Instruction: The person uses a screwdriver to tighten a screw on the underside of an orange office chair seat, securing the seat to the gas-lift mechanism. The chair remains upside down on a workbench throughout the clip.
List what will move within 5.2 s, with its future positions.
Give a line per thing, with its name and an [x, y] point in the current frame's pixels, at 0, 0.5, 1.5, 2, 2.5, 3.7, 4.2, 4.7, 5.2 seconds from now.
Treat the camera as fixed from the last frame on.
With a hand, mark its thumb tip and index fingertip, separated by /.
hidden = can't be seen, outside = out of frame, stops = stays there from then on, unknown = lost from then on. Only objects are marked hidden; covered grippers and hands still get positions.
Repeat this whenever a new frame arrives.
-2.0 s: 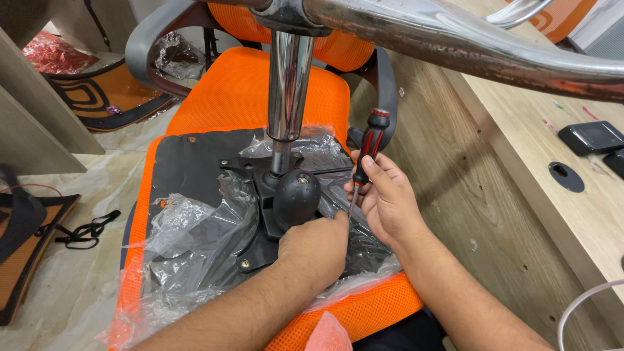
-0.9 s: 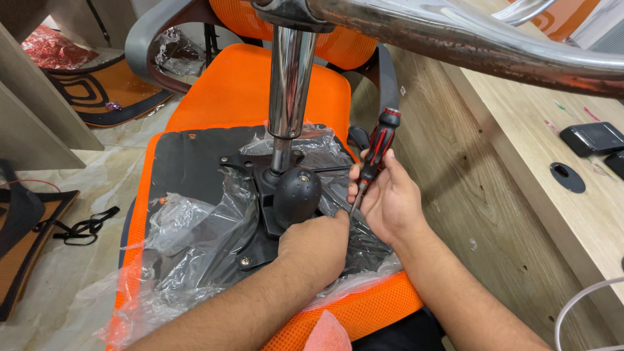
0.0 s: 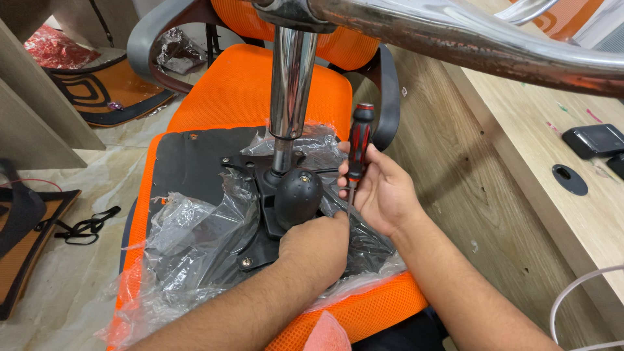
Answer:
red and black screwdriver: [358, 156] [370, 158] [365, 157] [374, 159] [375, 160] [378, 164] [382, 164] [377, 162] [377, 162]
right hand: [374, 146]/[346, 150] [389, 142]/[354, 159] [387, 140]/[355, 154] [398, 132]/[370, 151] [395, 137]/[363, 158] [416, 137]/[373, 158] [416, 139]/[373, 158] [399, 139]/[357, 147] [380, 160]/[364, 145]

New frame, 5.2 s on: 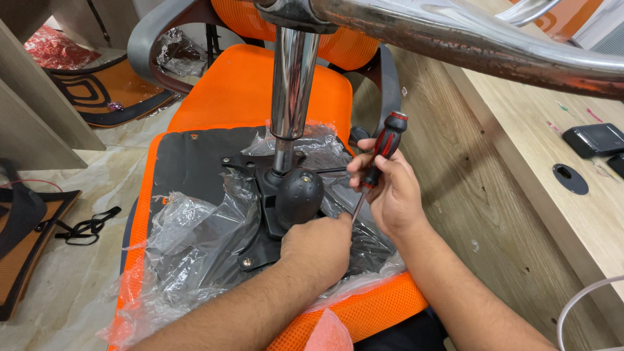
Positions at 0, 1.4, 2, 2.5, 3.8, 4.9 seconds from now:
red and black screwdriver: [378, 162] [386, 170] [392, 170] [382, 166] [390, 166] [384, 164]
right hand: [382, 161]/[365, 145] [371, 188]/[381, 155] [373, 185]/[377, 166] [361, 185]/[373, 164] [380, 184]/[378, 161] [367, 178]/[373, 161]

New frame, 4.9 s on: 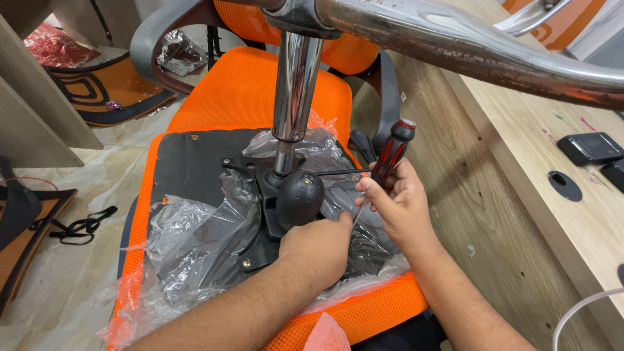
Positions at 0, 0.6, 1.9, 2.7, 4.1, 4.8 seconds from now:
right hand: [367, 181]/[373, 164] [359, 189]/[367, 162] [359, 186]/[364, 167] [354, 187]/[363, 166] [373, 199]/[363, 178] [367, 199]/[367, 183]

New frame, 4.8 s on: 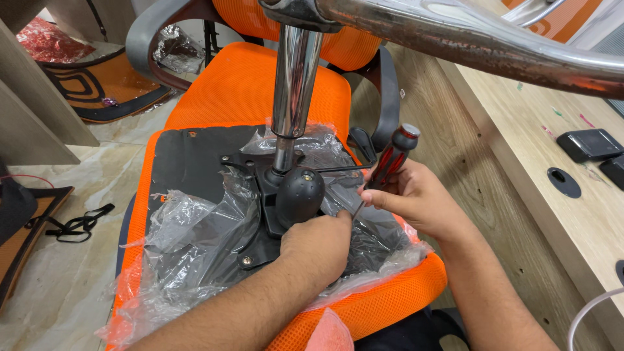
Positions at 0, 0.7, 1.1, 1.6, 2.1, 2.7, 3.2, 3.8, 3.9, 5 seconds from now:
red and black screwdriver: [383, 171] [390, 171] [391, 172] [384, 172] [391, 175] [392, 174] [390, 173] [395, 177] [392, 176] [390, 175]
right hand: [367, 197]/[367, 181] [362, 185]/[374, 182] [368, 193]/[369, 182] [369, 189]/[359, 173] [381, 187]/[370, 176] [380, 185]/[369, 174] [379, 184]/[369, 173] [381, 185]/[375, 174] [375, 188]/[370, 176] [372, 189]/[377, 177]

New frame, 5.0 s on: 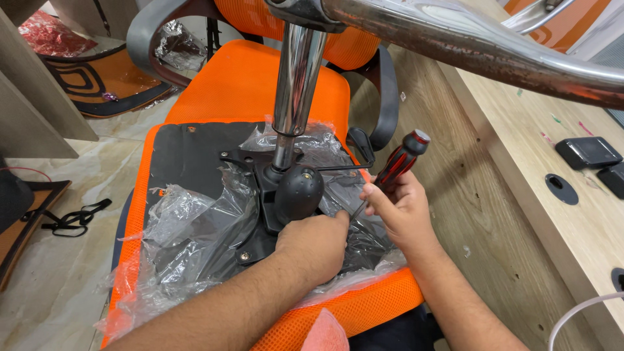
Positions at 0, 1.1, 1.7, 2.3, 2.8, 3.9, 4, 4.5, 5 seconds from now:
red and black screwdriver: [388, 175] [388, 171] [387, 172] [370, 167] [385, 169] [390, 170] [386, 169] [391, 170] [385, 169]
right hand: [369, 188]/[375, 178] [370, 184]/[371, 178] [371, 187]/[375, 171] [358, 189]/[356, 173] [371, 180]/[365, 168] [382, 177]/[372, 170] [377, 180]/[369, 169] [377, 172]/[372, 171] [361, 180]/[370, 161]

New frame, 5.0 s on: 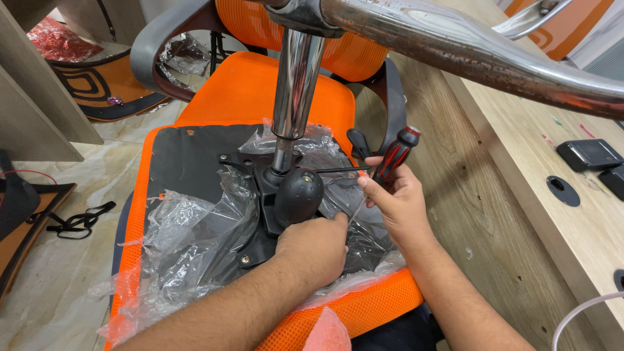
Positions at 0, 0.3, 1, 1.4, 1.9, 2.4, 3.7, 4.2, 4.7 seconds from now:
red and black screwdriver: [385, 170] [378, 167] stops
right hand: [362, 181]/[370, 162] [363, 181]/[370, 166] [366, 178]/[376, 151] [363, 176]/[371, 154] [382, 164]/[373, 156] [392, 159]/[364, 155] [417, 145]/[375, 162] [416, 148]/[372, 163] [408, 148]/[371, 164]

